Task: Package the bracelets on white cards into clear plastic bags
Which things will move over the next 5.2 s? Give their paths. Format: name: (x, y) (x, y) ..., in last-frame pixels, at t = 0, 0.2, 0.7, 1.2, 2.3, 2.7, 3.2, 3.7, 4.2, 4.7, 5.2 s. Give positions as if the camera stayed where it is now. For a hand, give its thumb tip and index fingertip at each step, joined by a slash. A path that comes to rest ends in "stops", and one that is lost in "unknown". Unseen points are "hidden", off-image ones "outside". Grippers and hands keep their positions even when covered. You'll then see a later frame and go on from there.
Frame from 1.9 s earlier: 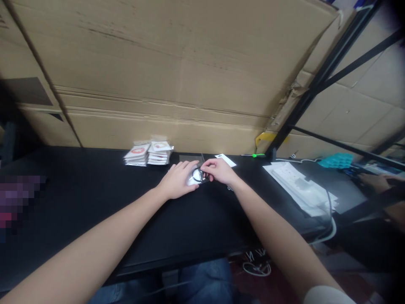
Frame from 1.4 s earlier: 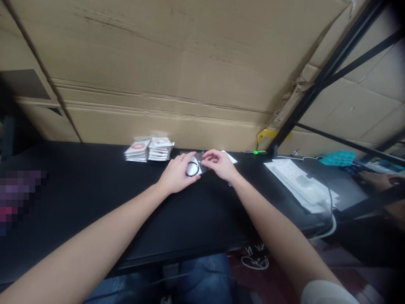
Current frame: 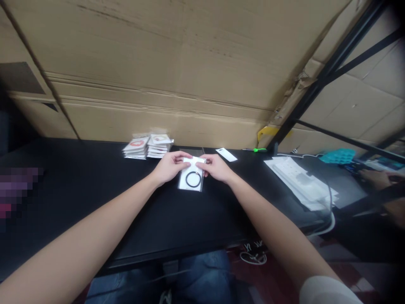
black bracelet on white card in clear bag: (192, 176) (195, 173) (197, 169) (189, 136) (158, 138) stops
clear plastic bag: (195, 151) (195, 151) (195, 151) (195, 151) (195, 153) (201, 162) (204, 172) (203, 175) (197, 182) (194, 186) (193, 189)
white backing card: (227, 155) (227, 155) (227, 155) hidden (225, 153) (226, 151) (225, 152) (223, 153) (216, 156) (214, 163) (216, 166)
left hand: (192, 164)/(194, 159) (191, 165)/(193, 151) (194, 161)/(196, 163) (182, 152)/(181, 155) (200, 165)/(198, 156) (219, 174)/(213, 164) (231, 185)/(220, 174) (229, 187)/(221, 177) (219, 198)/(217, 189) (220, 206)/(218, 197) (221, 208)/(219, 198)
right hand: (199, 163)/(197, 164) (199, 164)/(203, 170) (203, 159)/(205, 165) (215, 146)/(209, 152) (227, 160)/(231, 156) (230, 157)/(229, 158) (230, 157)/(229, 158) (229, 157)/(228, 158) (216, 162)/(220, 151) (212, 163)/(209, 152) (212, 162)/(216, 154)

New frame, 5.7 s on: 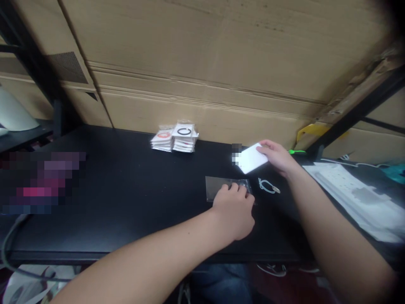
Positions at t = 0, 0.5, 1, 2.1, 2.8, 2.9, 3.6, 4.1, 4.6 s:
clear plastic bag: (225, 187) (219, 176) (212, 176) (212, 179) (225, 178) (225, 176) (224, 184) (226, 186) (220, 173)
white backing card: (252, 158) (249, 166) (242, 175) (229, 183) (235, 178) (233, 176) (235, 185) (237, 186) (225, 173)
light blue bracelet with charm: (268, 186) (268, 186) (268, 186) (268, 186) (268, 186) (268, 186) (268, 186) (261, 188) (249, 179)
left hand: (254, 213)/(249, 200) (232, 199)/(237, 185) (226, 191)/(230, 182) (242, 207)/(232, 183) (232, 190)/(229, 166) (231, 191)/(228, 164) (237, 195)/(232, 169) (238, 197)/(236, 170) (224, 186)/(230, 162)
right hand: (256, 148)/(256, 148) (260, 160)/(256, 153) (249, 170)/(246, 166) (235, 177)/(237, 176) (237, 172)/(238, 171) (240, 171)/(240, 170) (256, 178)/(254, 170) (262, 185)/(262, 182) (249, 177)/(250, 175)

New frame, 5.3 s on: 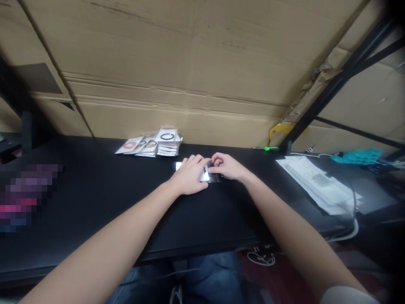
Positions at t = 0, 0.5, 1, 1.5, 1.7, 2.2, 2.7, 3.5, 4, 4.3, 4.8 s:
clear plastic bag: (199, 172) (198, 169) (200, 172) (203, 171) (203, 171) (199, 171) (198, 172) (202, 169) (207, 166) (204, 161) (207, 171)
white backing card: (202, 173) (200, 170) (202, 173) (204, 173) (204, 172) (201, 172) (203, 172) (204, 170) (208, 168) (204, 161) (207, 171)
light blue bracelet with charm: (216, 173) (222, 176) (227, 168) (232, 163) (223, 172) (214, 172) (211, 172) (206, 167) (209, 162) (203, 160) (208, 172)
left hand: (206, 182)/(212, 162) (203, 178)/(207, 156) (206, 181)/(211, 160) (207, 181)/(209, 158) (207, 181)/(209, 158) (207, 179)/(209, 159) (207, 181)/(211, 161) (209, 177)/(211, 157) (214, 176)/(213, 153) (212, 167)/(196, 141) (201, 156)/(204, 151)
right hand: (209, 170)/(212, 164) (230, 182)/(230, 177) (230, 165)/(229, 161) (231, 156)/(232, 152) (219, 171)/(219, 164) (212, 171)/(207, 165) (212, 173)/(209, 169) (210, 166)/(211, 161) (210, 162)/(212, 148) (208, 162)/(207, 162) (215, 159)/(210, 154)

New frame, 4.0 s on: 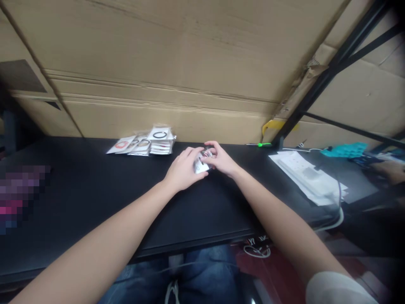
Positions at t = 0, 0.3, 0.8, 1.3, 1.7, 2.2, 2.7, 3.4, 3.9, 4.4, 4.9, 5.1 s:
clear plastic bag: (199, 164) (196, 159) (199, 169) (196, 169) (197, 172) (201, 172) (199, 159) (184, 147) stops
white backing card: (200, 165) (196, 158) (199, 169) (196, 169) (197, 172) (201, 172) (199, 159) (184, 147) stops
light blue bracelet with charm: (202, 160) (195, 157) (200, 170) (197, 171) (198, 174) (202, 175) (199, 161) (185, 148) stops
left hand: (206, 173)/(205, 150) (204, 164)/(188, 139) (194, 153)/(196, 149) (194, 158)/(196, 155) (199, 162)/(200, 155) (198, 163)/(202, 163) (198, 162)/(197, 152) (198, 165)/(191, 155) (195, 179)/(198, 168) stops
right hand: (203, 159)/(205, 146) (200, 159)/(199, 159) (207, 156)/(202, 151) (205, 159)/(202, 148) (202, 163)/(204, 167) (206, 162)/(207, 165) (204, 162)/(207, 166) (208, 156)/(210, 159) (207, 168)/(207, 159) stops

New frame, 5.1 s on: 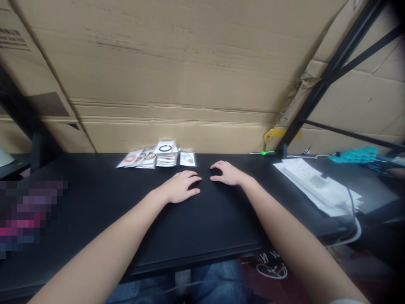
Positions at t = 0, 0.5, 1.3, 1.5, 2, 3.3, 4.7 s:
clear plastic bag: (187, 158) (187, 158) (188, 158) (188, 158) (201, 175) (198, 173) (198, 176)
white backing card: (187, 158) (187, 158) (188, 158) (188, 158) (200, 176) (197, 174) (225, 160)
light blue bracelet with charm: (188, 159) (188, 159) (189, 159) (189, 159) (195, 179) (192, 177) (196, 179)
left hand: (200, 190)/(203, 179) (200, 190)/(203, 179) (202, 186)/(201, 176) (202, 181)/(197, 168) (203, 189)/(199, 173) (195, 183)/(201, 162) (198, 184)/(197, 171)
right hand: (212, 179)/(211, 169) (212, 179)/(210, 169) (212, 179)/(210, 169) (212, 179)/(210, 169) (210, 170)/(209, 166) (206, 171)/(207, 175) (229, 162)/(223, 158)

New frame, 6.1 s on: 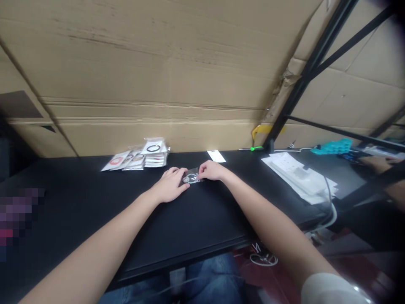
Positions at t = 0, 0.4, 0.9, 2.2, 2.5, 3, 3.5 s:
black bracelet on white card in clear bag: (153, 147) (153, 147) (153, 147) (154, 148) (154, 146) (198, 160) (195, 170)
clear plastic bag: (192, 177) (217, 178) (201, 168) (192, 156) stops
light blue bracelet with charm: (192, 177) (229, 177) (234, 175) hidden hidden hidden hidden
left hand: (188, 184)/(190, 173) (188, 183)/(192, 178) (205, 183)/(201, 177) (155, 156)/(157, 151) (150, 149)/(154, 145) (192, 177)/(197, 169) (192, 182)/(193, 157)
right hand: (198, 179)/(201, 178) (235, 177)/(233, 173) (237, 175)/(236, 173) (210, 175)/(212, 172) (211, 173)/(213, 170) (209, 151)/(206, 158) (206, 164)/(204, 162)

